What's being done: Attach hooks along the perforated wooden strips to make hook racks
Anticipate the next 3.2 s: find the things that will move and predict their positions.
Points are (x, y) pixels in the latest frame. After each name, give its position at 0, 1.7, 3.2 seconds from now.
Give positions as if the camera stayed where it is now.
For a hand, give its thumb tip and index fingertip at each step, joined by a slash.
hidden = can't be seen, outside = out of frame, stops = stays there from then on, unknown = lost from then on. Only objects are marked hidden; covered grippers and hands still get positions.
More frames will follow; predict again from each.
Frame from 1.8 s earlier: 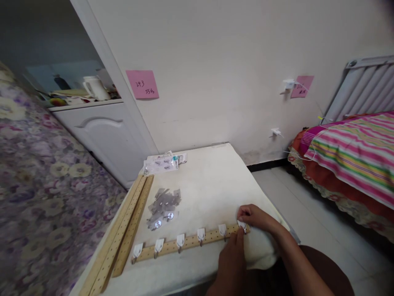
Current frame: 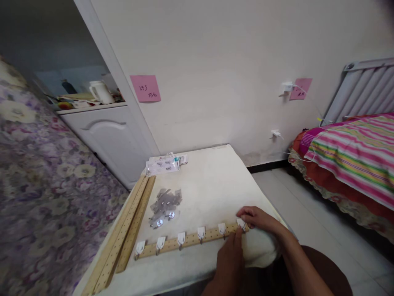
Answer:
left hand: (238, 254)/(239, 230) (179, 283)/(184, 286) (180, 285)/(184, 288)
right hand: (242, 219)/(239, 220) (199, 239)/(199, 231) (193, 246)/(192, 239)

